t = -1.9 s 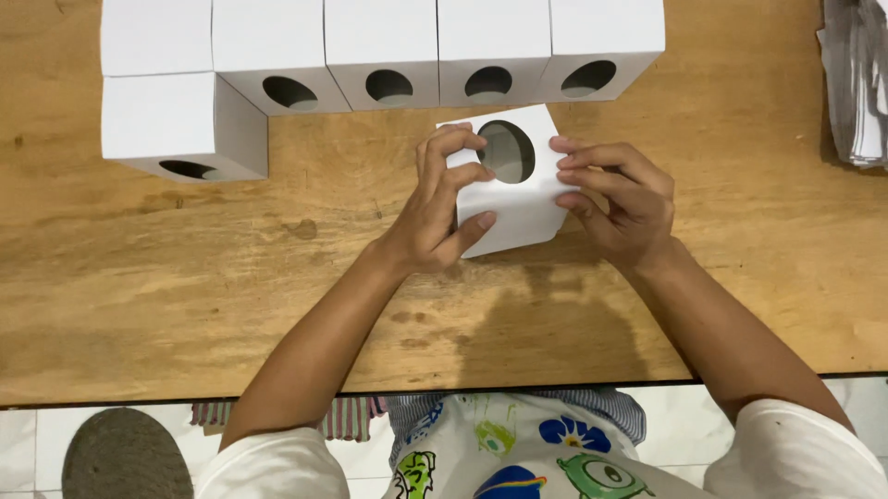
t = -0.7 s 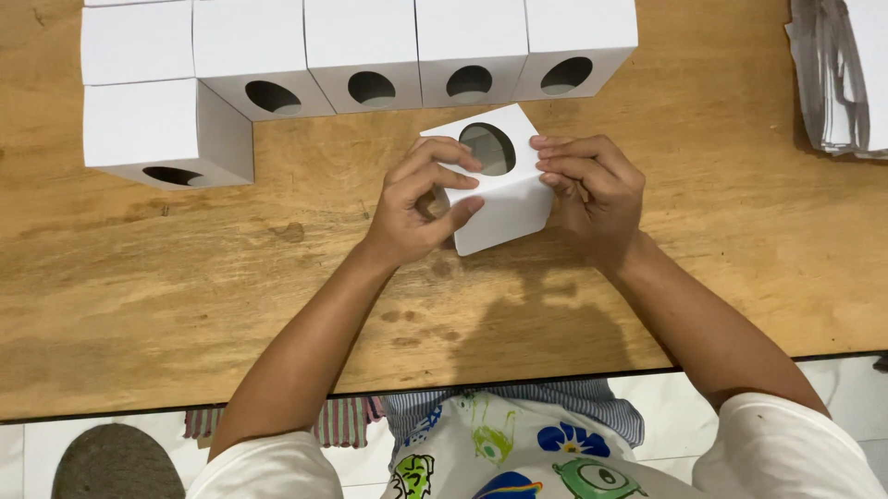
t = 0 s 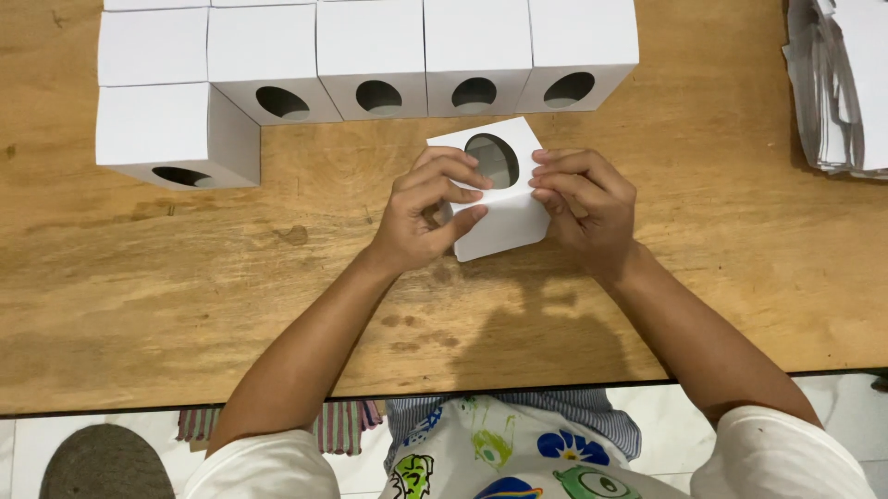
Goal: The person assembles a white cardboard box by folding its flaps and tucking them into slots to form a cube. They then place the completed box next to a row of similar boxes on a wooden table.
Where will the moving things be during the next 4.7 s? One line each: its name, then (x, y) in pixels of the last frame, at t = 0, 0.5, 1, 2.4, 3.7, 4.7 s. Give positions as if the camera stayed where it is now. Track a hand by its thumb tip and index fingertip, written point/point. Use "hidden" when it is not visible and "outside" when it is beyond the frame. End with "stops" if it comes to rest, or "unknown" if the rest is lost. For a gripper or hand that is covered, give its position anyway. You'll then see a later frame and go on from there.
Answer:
white cardboard box with oval window: (493, 187) (488, 186) (490, 203) (485, 186) (493, 179) (493, 169)
left hand: (491, 208)/(485, 201) (492, 202)/(484, 194) (481, 188)/(475, 184) (478, 219)/(467, 157) (496, 219)/(491, 208) (489, 213)/(486, 200)
right hand: (534, 184)/(533, 181) (514, 183)/(514, 179) (523, 180)/(521, 175) (509, 237)/(508, 159) (518, 202)/(513, 183) (512, 198)/(512, 193)

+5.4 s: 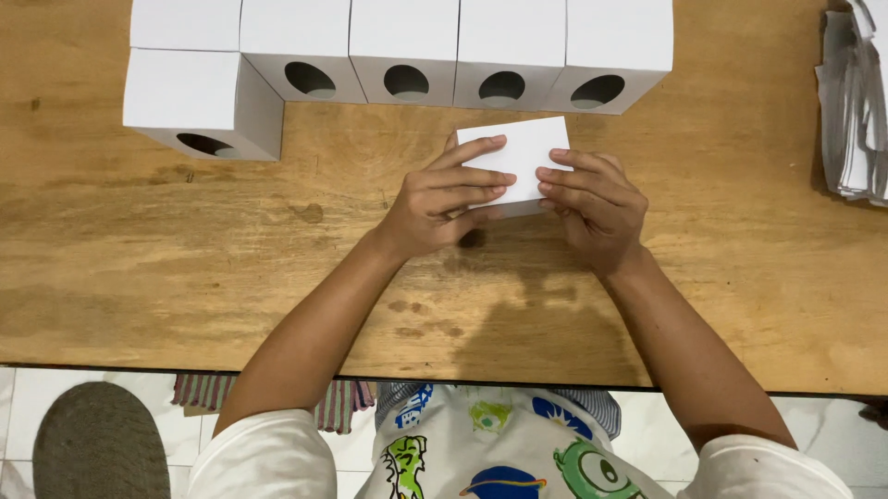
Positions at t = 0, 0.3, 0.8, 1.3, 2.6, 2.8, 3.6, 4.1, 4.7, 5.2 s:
white cardboard box with oval window: (515, 166) (516, 167) (517, 165) (522, 167) (524, 170) (526, 169) (509, 163) (470, 177) (294, 162) (263, 130)
left hand: (508, 213)/(507, 199) (506, 208)/(508, 201) (512, 202)/(509, 202) (518, 219)/(487, 140) (512, 216)/(520, 197) (512, 218)/(521, 197) (491, 197)/(499, 192) (494, 222)/(479, 170) (350, 194)/(345, 162) (336, 174)/(312, 128)
right hand: (542, 200)/(540, 193) (535, 200)/(537, 187) (529, 194)/(527, 193) (533, 201)/(537, 184) (534, 223)/(527, 206) (535, 212)/(529, 203) (542, 237)/(560, 157) (521, 194)/(510, 178) (356, 193)/(350, 160) (337, 156)/(331, 131)

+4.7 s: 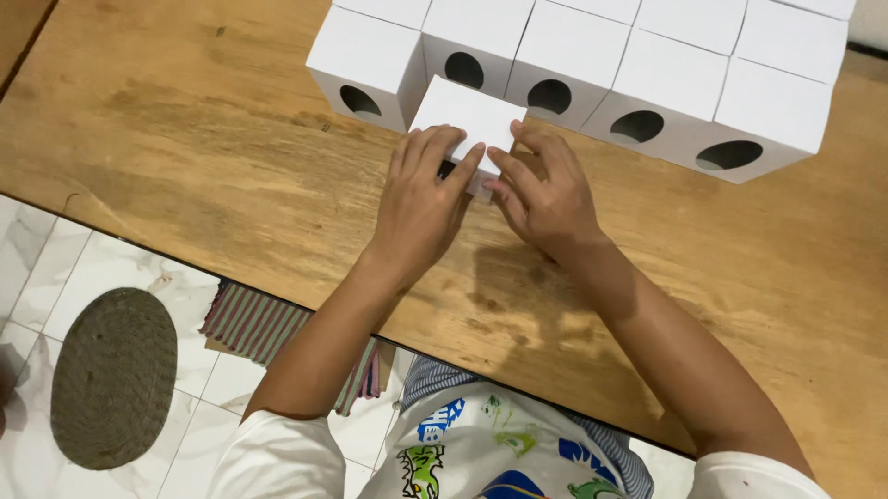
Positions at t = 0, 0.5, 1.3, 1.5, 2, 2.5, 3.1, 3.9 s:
white cardboard box with oval window: (465, 132) (448, 97) (446, 89) (446, 86) (441, 120) stops
left hand: (477, 179)/(486, 149) (472, 157)/(471, 110) (483, 160)/(471, 99) (487, 159)/(477, 99) (558, 237)/(561, 217) (792, 284)/(801, 260) outside outside
right hand: (485, 180)/(490, 149) (476, 143)/(482, 118) (474, 134)/(482, 98) (471, 136)/(487, 90) (541, 211)/(555, 172) (766, 244)/(804, 222) outside outside

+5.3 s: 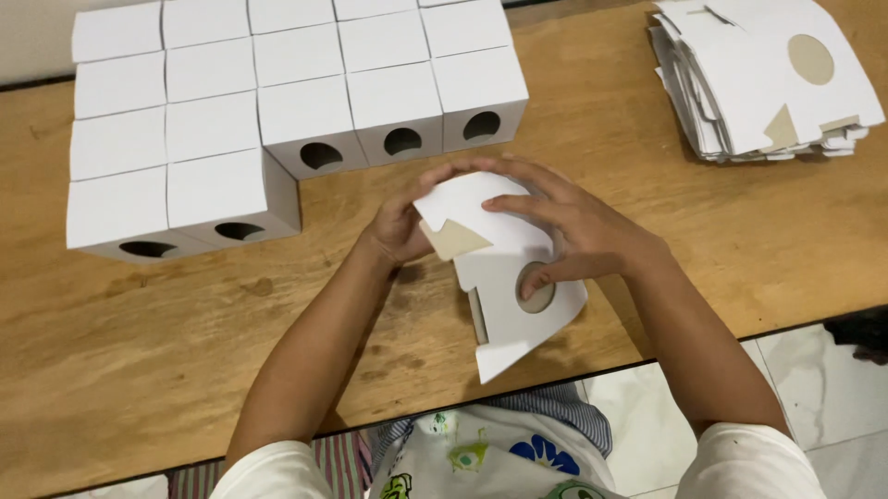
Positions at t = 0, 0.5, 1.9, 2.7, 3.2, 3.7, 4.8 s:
flat white box blank with oval window: (502, 266) (427, 238) (417, 253) (427, 242) (462, 279) (439, 289) (447, 307)
left hand: (436, 183)/(484, 164) (446, 292)/(448, 230) (435, 261)/(386, 215) (407, 211)/(339, 183) (437, 229)/(398, 199) (420, 235)/(423, 225) (428, 254)/(428, 254)
right hand: (517, 290)/(486, 209) (466, 246)/(479, 164) (459, 250)/(487, 159) (480, 229)/(469, 197) (495, 254)/(483, 238) (482, 246)/(479, 228) (481, 247)/(491, 210)

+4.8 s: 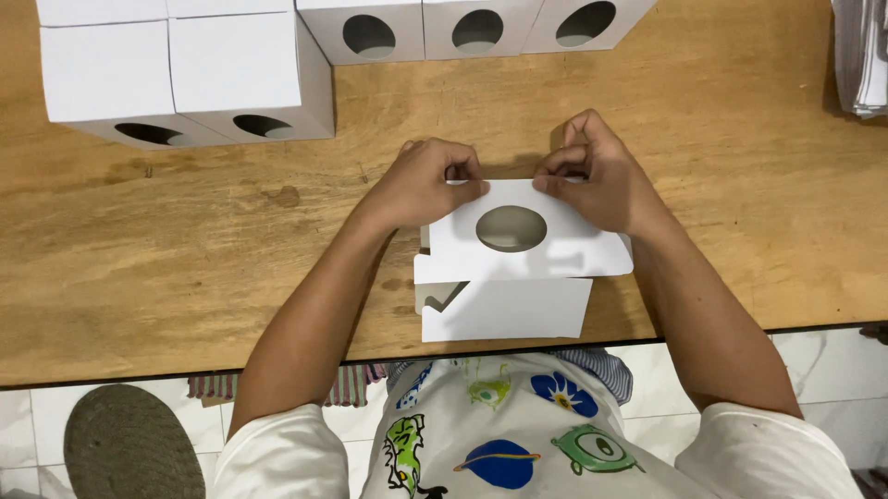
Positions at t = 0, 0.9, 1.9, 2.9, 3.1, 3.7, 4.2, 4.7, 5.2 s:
flat white box blank with oval window: (513, 258) (513, 257) (508, 265) (510, 269) (511, 269) (515, 269) (514, 274) (527, 194) (518, 174)
left hand: (484, 188)/(483, 188) (483, 184)/(480, 185) (487, 190)/(486, 190) (491, 192)/(491, 196) (491, 193)/(489, 199) (503, 196)/(497, 198) (500, 202)/(501, 203) (448, 103)/(438, 79) (468, 157)/(431, 119)
right hand: (541, 188)/(562, 146) (536, 181)/(551, 138) (525, 194)/(540, 146) (515, 197)/(524, 142) (513, 195)/(511, 155) (516, 200)/(523, 149) (510, 198)/(516, 156) (587, 136)/(593, 116) (590, 161)/(614, 118)

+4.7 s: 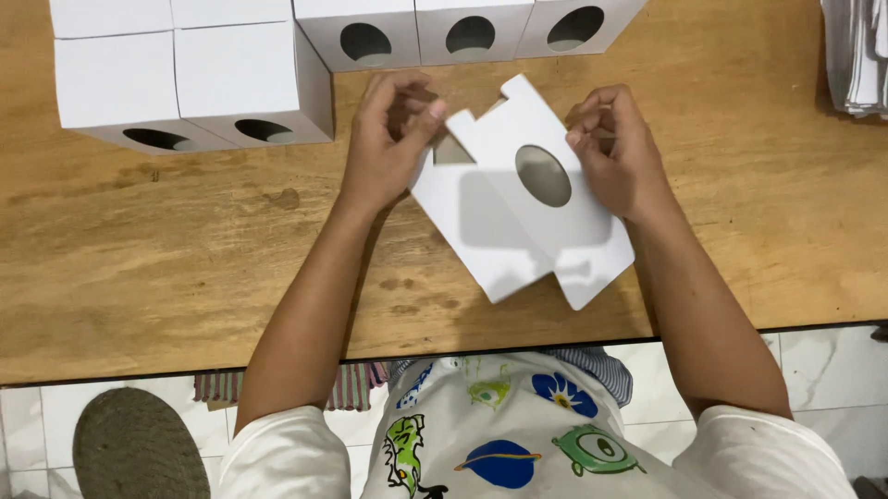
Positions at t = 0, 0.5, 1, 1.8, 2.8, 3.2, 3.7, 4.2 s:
flat white box blank with oval window: (520, 194) (511, 175) (525, 237) (519, 260) (511, 256) (508, 259) (498, 267) (498, 274)
left hand: (441, 106)/(431, 84) (462, 159)/(425, 122) (489, 207)/(494, 184) (511, 200)/(514, 180) (484, 172)/(471, 157) (482, 177)/(456, 162) (484, 184)/(453, 172) (486, 193)/(472, 183)
right hand: (578, 136)/(583, 117) (582, 161)/(604, 119) (591, 137)/(599, 121) (548, 180)/(535, 153) (550, 184)/(551, 129) (548, 187)/(555, 125) (533, 195)/(540, 123) (527, 200)/(524, 140)

